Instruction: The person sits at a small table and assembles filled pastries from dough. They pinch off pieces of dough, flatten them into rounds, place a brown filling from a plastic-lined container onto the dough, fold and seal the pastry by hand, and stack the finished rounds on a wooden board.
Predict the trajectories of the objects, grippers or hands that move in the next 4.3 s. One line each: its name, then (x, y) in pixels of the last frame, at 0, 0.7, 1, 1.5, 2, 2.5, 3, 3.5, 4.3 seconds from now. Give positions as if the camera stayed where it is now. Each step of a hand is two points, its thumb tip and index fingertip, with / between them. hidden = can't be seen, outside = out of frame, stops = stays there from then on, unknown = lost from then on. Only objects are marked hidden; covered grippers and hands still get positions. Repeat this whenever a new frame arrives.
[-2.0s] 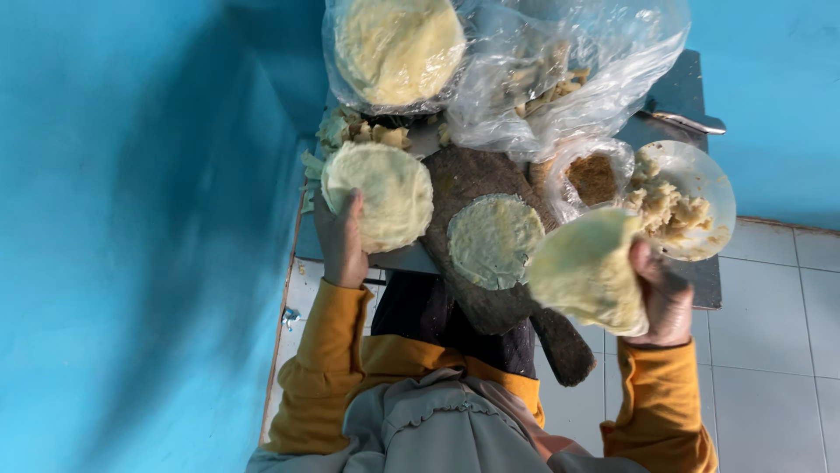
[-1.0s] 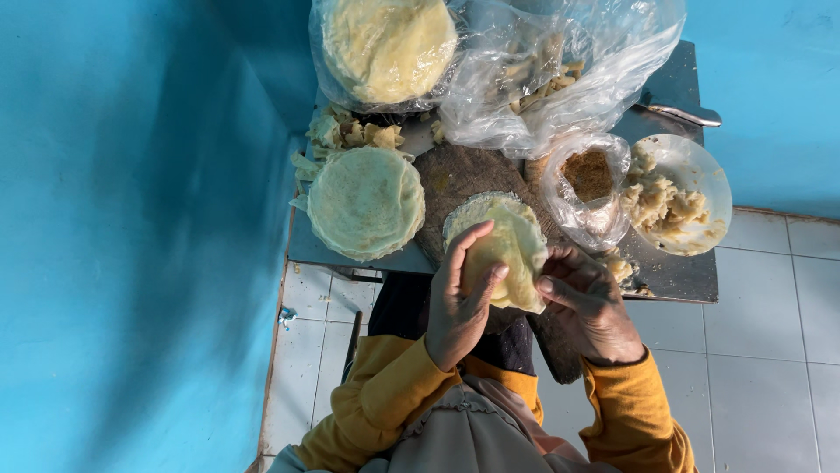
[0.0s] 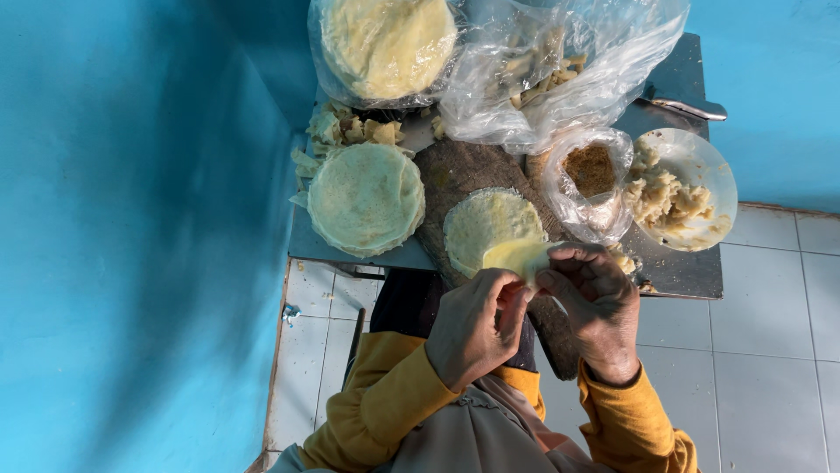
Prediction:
thin round pastry wrapper: (520, 261) (508, 267) (510, 268) (511, 269) (513, 273) (517, 287) (522, 271) (526, 279) (521, 260)
left hand: (529, 295)/(516, 282) (519, 292)/(511, 283) (515, 289)/(510, 282) (515, 288)/(510, 281) (509, 285)/(507, 282) (529, 299)/(507, 275) (509, 282)/(506, 280) (529, 295)/(519, 268) (488, 272)/(490, 266)
right hand: (550, 279)/(558, 257) (535, 293)/(538, 264) (536, 289)/(539, 257) (541, 291)/(546, 261) (536, 286)/(539, 254) (537, 285)/(539, 271) (539, 288)/(537, 258) (540, 283)/(536, 271) (559, 267)/(562, 264)

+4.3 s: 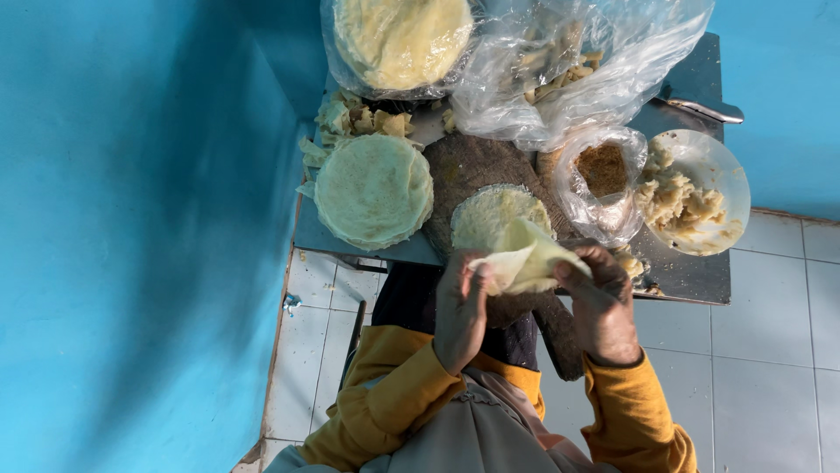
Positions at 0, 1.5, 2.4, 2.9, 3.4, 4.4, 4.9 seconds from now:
thin round pastry wrapper: (525, 260) (501, 228) (504, 231) (511, 285) (535, 273) (502, 230) (505, 229)
left hand: (491, 271)/(493, 265) (476, 279)/(477, 254) (473, 272)/(472, 261) (488, 262)/(497, 237) (521, 267)/(516, 224) (470, 271)/(481, 261) (460, 254)/(458, 251)
right hand: (563, 269)/(567, 265) (539, 215)/(532, 209) (556, 236)/(567, 222) (528, 282)/(519, 264) (559, 249)/(553, 243) (522, 265)/(523, 254) (513, 267)/(506, 257)

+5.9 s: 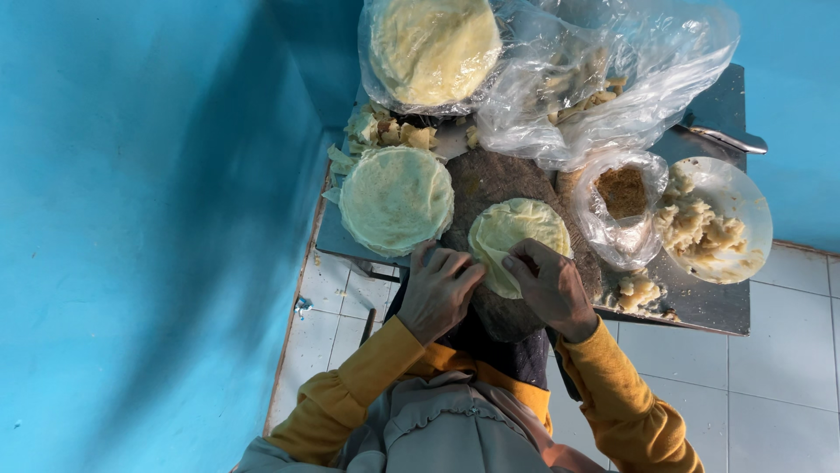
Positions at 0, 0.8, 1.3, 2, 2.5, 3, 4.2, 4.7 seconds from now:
stack of round pastry wrappers: (396, 201) (396, 201) (396, 201) (396, 201) (396, 201) (396, 201) (412, 183) (509, 218)
left hand: (475, 279)/(480, 270) (477, 282)/(481, 276) (466, 289)/(476, 278) (478, 244)/(482, 229) (508, 275)/(517, 242) (509, 272)/(533, 239) (420, 228)/(378, 180) (494, 251)/(507, 236)
right hand: (507, 264)/(510, 259) (505, 265)/(509, 260) (491, 279)/(493, 269) (528, 216)/(533, 208) (550, 252)/(560, 238) (554, 218)/(539, 196) (398, 255)/(404, 187) (540, 264)/(533, 234)

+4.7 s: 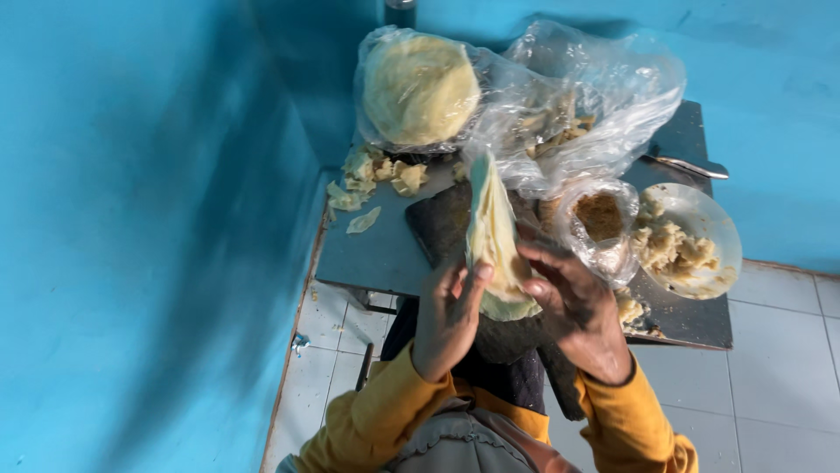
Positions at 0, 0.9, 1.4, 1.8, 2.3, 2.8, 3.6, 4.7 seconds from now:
stack of round pastry wrappers: (496, 239) (517, 279) (515, 300) (502, 300) (511, 310) (340, 261) (361, 260) (505, 296)
thin round pastry wrapper: hidden (542, 304) (544, 299) (542, 300) (569, 328) (627, 306) (503, 274) hidden
left hand: (483, 269)/(496, 256) (517, 323)/(521, 303) (498, 310)/(506, 291) (499, 312)/(502, 291) (485, 313)/(488, 287) (304, 297)/(304, 255) (320, 291)/(321, 254) (470, 314)/(482, 289)
right hand: (527, 280)/(518, 253) (573, 328)/(568, 318) (593, 293)/(578, 283) (545, 314)/(552, 295) (591, 297)/(595, 288) (632, 272)/(622, 278) (530, 264)/(537, 260) (536, 295)/(524, 280)

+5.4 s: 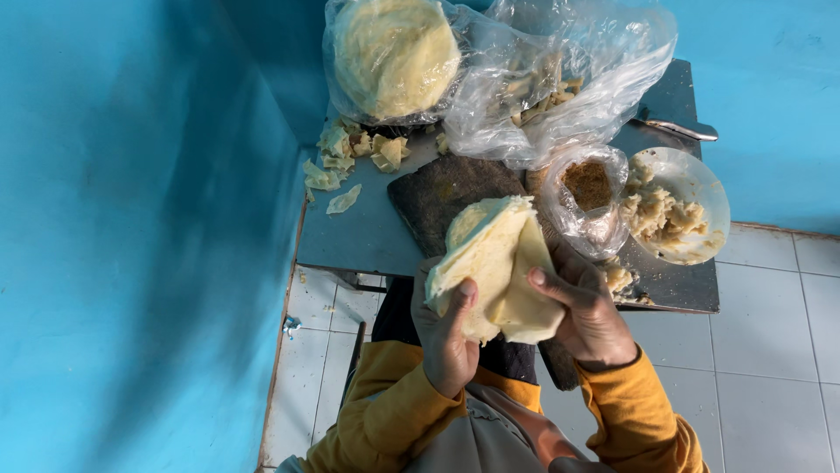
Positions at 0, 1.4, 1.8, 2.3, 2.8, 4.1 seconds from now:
stack of round pastry wrappers: (483, 267) (353, 241) (358, 241) (363, 242) (367, 244) (378, 243)
thin round pastry wrapper: (529, 289) (492, 248) stops
left hand: (466, 288)/(472, 264) (316, 272)/(312, 238) (322, 270)/(319, 236) (326, 270)/(324, 237) (332, 271)/(330, 237) (340, 266)/(344, 235)
right hand: (542, 286)/(530, 249) (522, 229)/(521, 211) (499, 274)/(500, 265) (493, 294)/(484, 292) (492, 301)/(475, 288) (533, 226)/(544, 231)

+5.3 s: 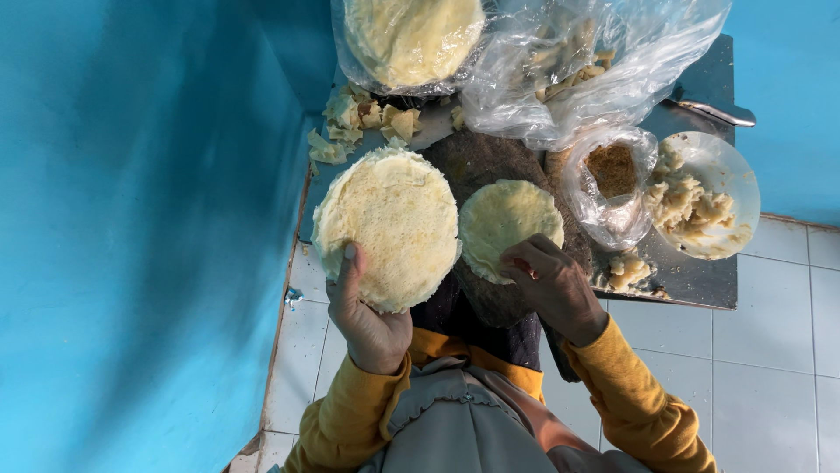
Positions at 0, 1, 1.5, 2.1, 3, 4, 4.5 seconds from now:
stack of round pastry wrappers: (387, 229) (392, 229) (392, 228) (499, 237) (508, 240) (505, 249) (505, 262)
thin round pastry wrapper: (511, 230) (510, 234) (532, 245) stops
left hand: (350, 253)/(348, 220) (350, 249)/(357, 218) (353, 248)/(360, 219) (431, 249)/(469, 225) (500, 301)/(489, 251) (491, 300)/(486, 243) (479, 285)/(475, 247)
right hand: (505, 270)/(505, 261) (538, 287)/(510, 267) (481, 312)/(481, 260) (489, 307)/(486, 294) (521, 284)/(530, 277) (533, 281)/(531, 275) (563, 272)/(558, 260)

